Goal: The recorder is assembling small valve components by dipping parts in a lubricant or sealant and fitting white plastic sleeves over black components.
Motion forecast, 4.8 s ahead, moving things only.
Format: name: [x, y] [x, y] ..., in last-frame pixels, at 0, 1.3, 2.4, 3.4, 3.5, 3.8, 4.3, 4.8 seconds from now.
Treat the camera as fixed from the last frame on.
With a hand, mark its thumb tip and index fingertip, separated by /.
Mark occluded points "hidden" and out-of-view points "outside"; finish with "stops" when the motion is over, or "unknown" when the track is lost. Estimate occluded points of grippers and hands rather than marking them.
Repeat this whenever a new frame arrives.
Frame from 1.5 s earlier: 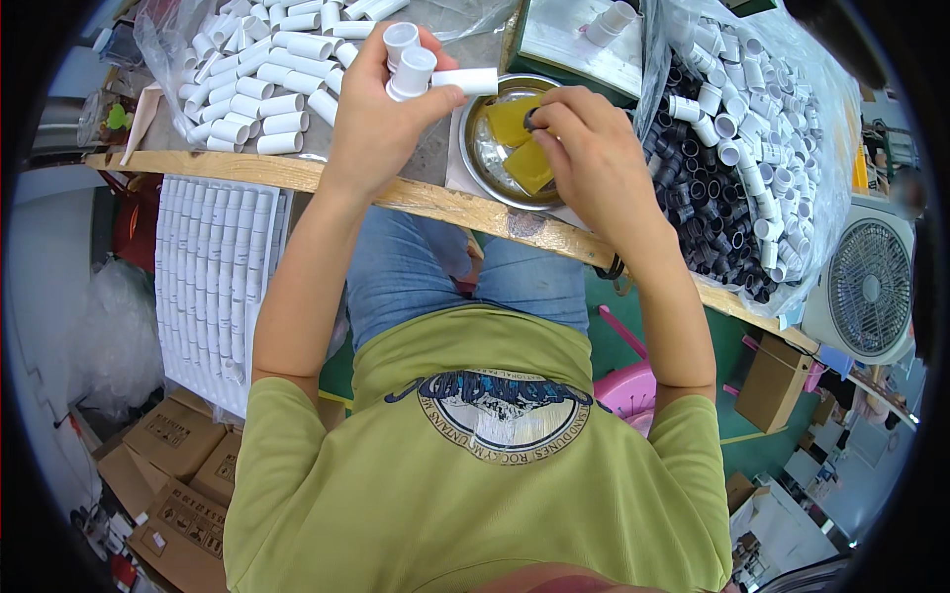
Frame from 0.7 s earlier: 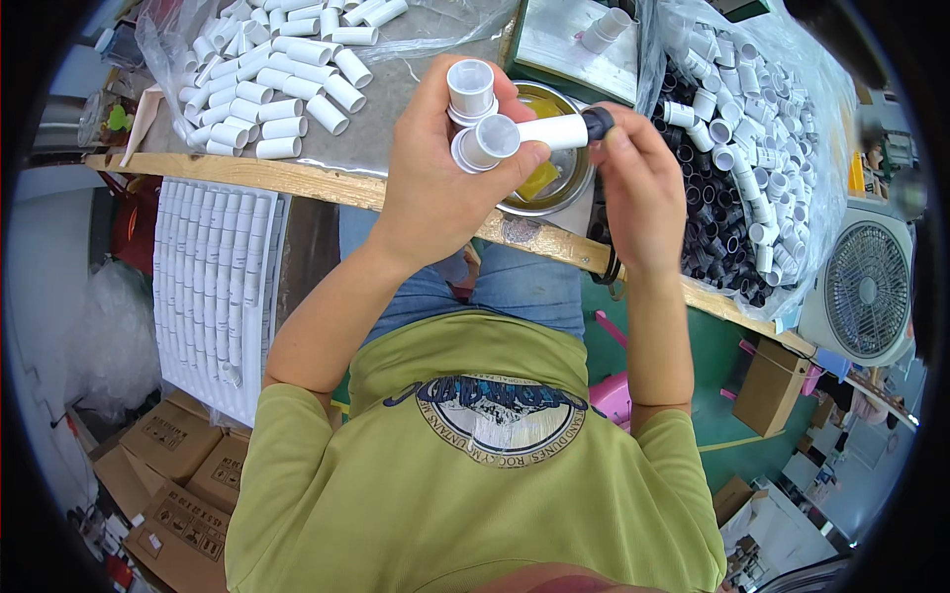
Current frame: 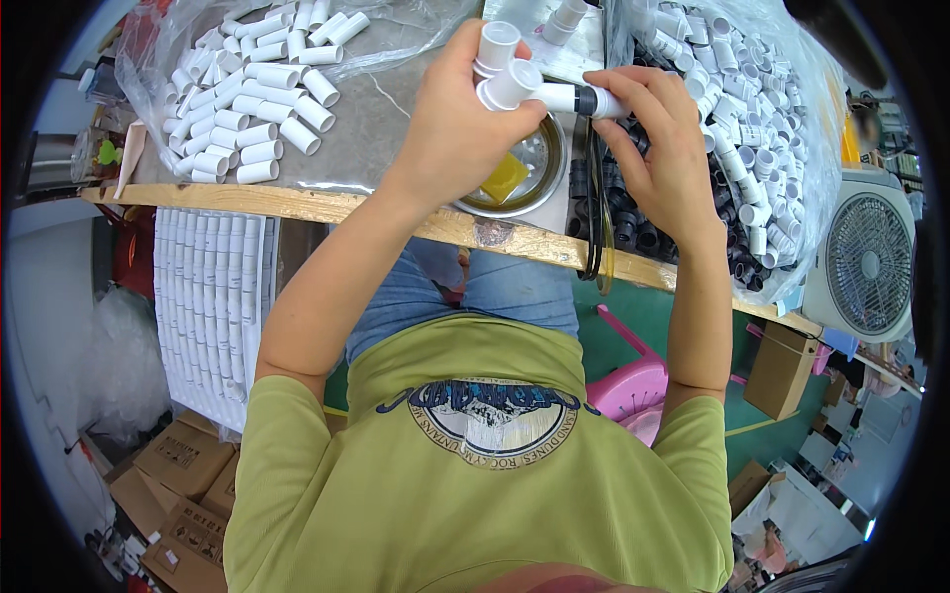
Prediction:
bunch of assembled white tubes: [505, 67] [434, 239] [170, 380] hidden hidden hidden hidden hidden
white plastic tube: [552, 96] [552, 12] stops
assembled white tube: [564, 19] [494, 295] hidden hidden hidden hidden hidden hidden
left hand: [540, 106]/[519, 59] [486, 299]/[478, 256] [178, 380]/[160, 379] [230, 376]/[200, 378] [230, 373]/[200, 376] [224, 387]/[206, 382] [195, 269]/[172, 260] [235, 69]/[226, 49]
right hand: [614, 118]/[606, 78] [510, 300]/[510, 277] [528, 282]/[520, 253] [665, 198]/[667, 178] [666, 198]/[667, 178] [654, 242]/[661, 223] [640, 253]/[652, 230] [630, 228]/[645, 211]

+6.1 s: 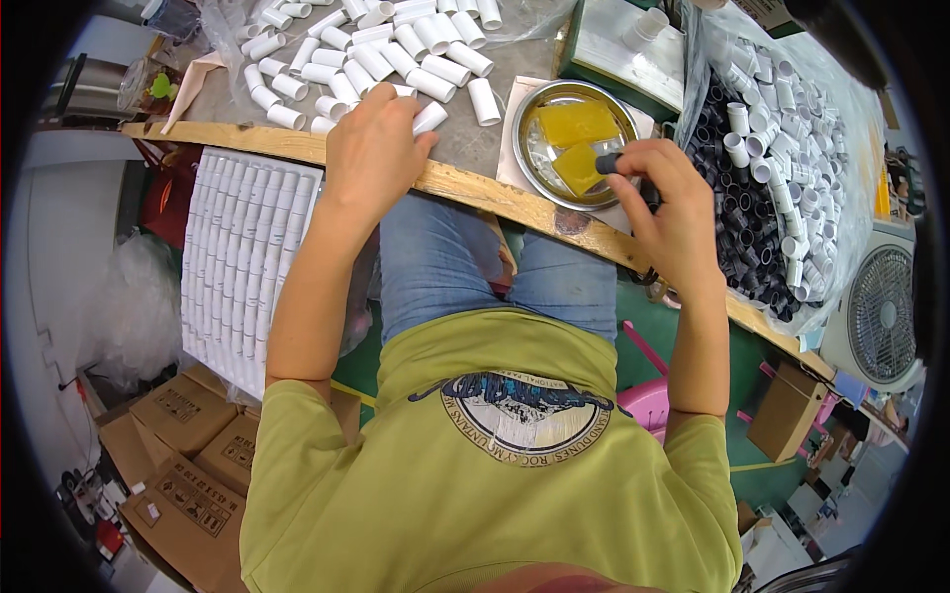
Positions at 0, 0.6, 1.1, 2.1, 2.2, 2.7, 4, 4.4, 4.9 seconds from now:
white plastic tube: [646, 28] [646, 28] [646, 28] [646, 28] [646, 28] [596, 8] [557, 185] [482, 89] [475, 98]
white plastic tube: [427, 119] [543, 143] [583, 158] [611, 124] [627, 138] [640, 25] [648, 32] stops
black plastic insert: [609, 163] [611, 144] [614, 150] [638, 124] hidden hidden hidden hidden hidden
short white sleeve cap: hidden hidden hidden hidden hidden hidden [653, 237] [675, 218] [699, 196]
left hand: [424, 135]/[410, 112] [533, 166]/[549, 121] [572, 181]/[588, 141] [588, 137]/[622, 107] [596, 137]/[633, 113] [587, 26]/[588, 8] [534, 207]/[541, 161] [456, 82]/[509, 82] [489, 85]/[469, 69]
right hand: [622, 183]/[632, 167] [621, 165]/[621, 149] [740, 170]/[761, 131] [660, 166]/[674, 135] [643, 166]/[657, 133] [608, 47]/[621, 40] [616, 228]/[629, 191] [686, 174]/[702, 168] [673, 172]/[677, 159]

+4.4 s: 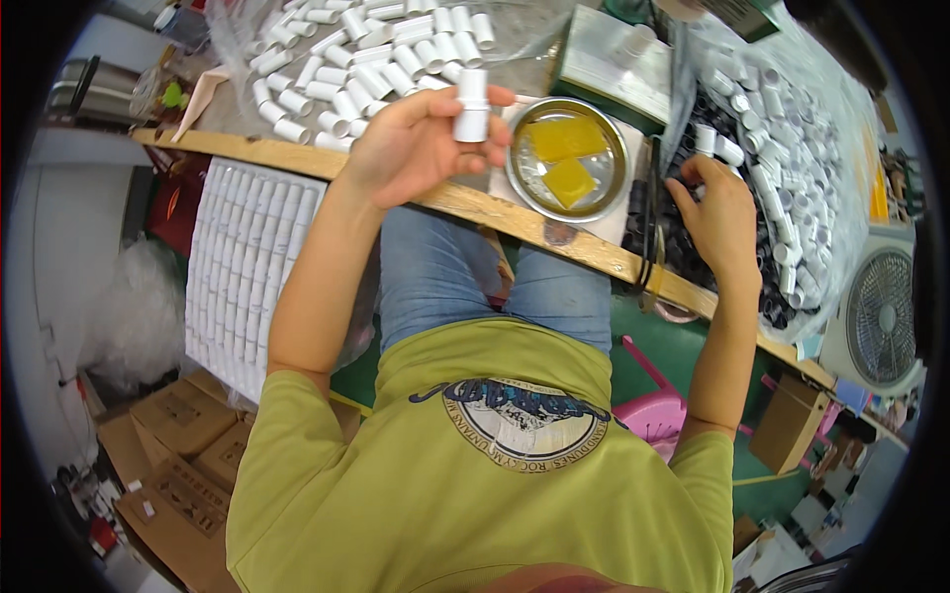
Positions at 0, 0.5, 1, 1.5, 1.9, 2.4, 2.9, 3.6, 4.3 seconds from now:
white plastic tube: [472, 105] [466, 114] [461, 121] [502, 141] [518, 141] [551, 127] [560, 157] [570, 196] [482, 68]
white plastic tube: [634, 44] [634, 44] [634, 44] [634, 44] [634, 44] [634, 44] [624, 30] [606, 175] [501, 50]
white plastic tube: hidden [465, 87] [508, 120] [534, 117] [557, 108] [603, 123] [652, 46] [635, 48] [635, 48]
black plastic insert: hidden [639, 168] [585, 154] [629, 127] [607, 135] [628, 158] hidden hidden hidden
short white sleeve cap: [660, 225] [684, 203] [639, 184] [675, 179] [649, 193] [629, 175] hidden hidden hidden
left hand: [447, 99]/[498, 98] [481, 101]/[462, 86] [499, 148]/[503, 120] [534, 145]/[538, 104] [542, 101]/[575, 95] [602, 136]/[603, 96] [621, 40]/[620, 17] [561, 193]/[574, 154] [508, 94]/[508, 58]
right hand: [674, 184]/[691, 177] [658, 181]/[662, 168] [597, 170]/[600, 158] [632, 149]/[634, 135] [606, 158]/[617, 147] [608, 179]/[627, 100] [633, 64]/[665, 47] [611, 172]/[619, 149] [672, 166]/[685, 153]

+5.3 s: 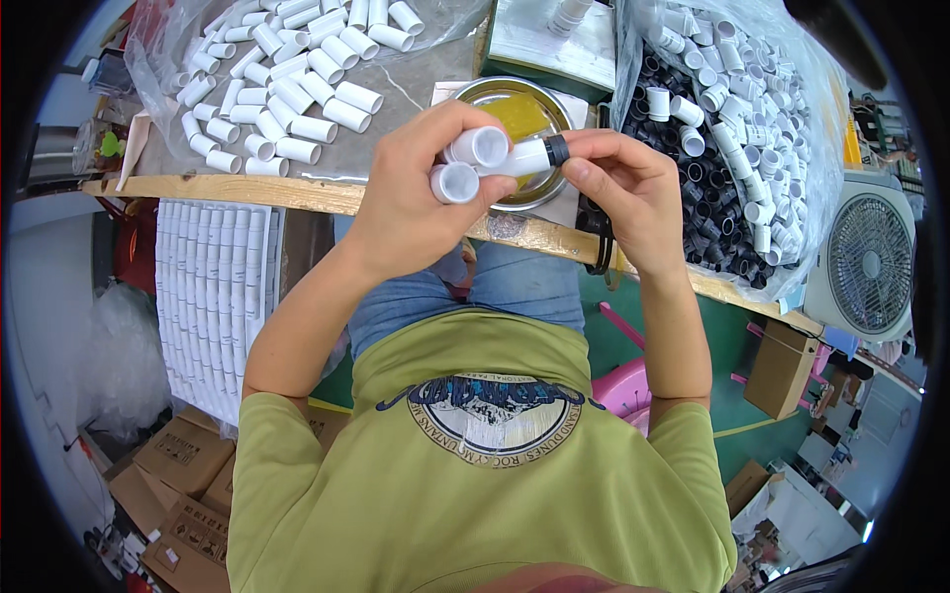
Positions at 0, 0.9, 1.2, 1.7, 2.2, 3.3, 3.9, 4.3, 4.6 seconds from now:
white plastic tube: [454, 182] [535, 99] [534, 84] [478, 11] [532, 193] hidden hidden hidden hidden
white plastic tube: [479, 147] [570, 77] [565, 59] outside [551, 169] hidden hidden hidden hidden
white plastic tube: [567, 15] [567, 15] [567, 15] [540, 6] [576, 131] hidden hidden hidden hidden
white plastic tube: [520, 157] [601, 116] [576, 116] [579, 12] stops
black plastic insert: [557, 150] [633, 108] hidden hidden hidden hidden hidden hidden hidden
short white sleeve cap: hidden [657, 101] [616, 128] hidden hidden hidden hidden hidden hidden
short white sleeve cap: hidden [669, 147] [654, 154] [640, 160] [623, 169] hidden hidden hidden hidden
left hand: [498, 180]/[500, 153] [592, 131]/[584, 104] [584, 115]/[579, 82] [534, 29]/[529, 3] [519, 164]/[538, 131] [206, 387]/[191, 386] [208, 381]/[188, 382] [283, 194]/[269, 174] [360, 108]/[365, 90]
right hand: [570, 163]/[561, 145] [675, 105]/[658, 69] [604, 141]/[605, 95] [586, 50]/[598, 34] [560, 131]/[578, 120] [678, 171]/[681, 164] [685, 178]/[686, 162] [671, 153]/[665, 137] [564, 146]/[558, 132]

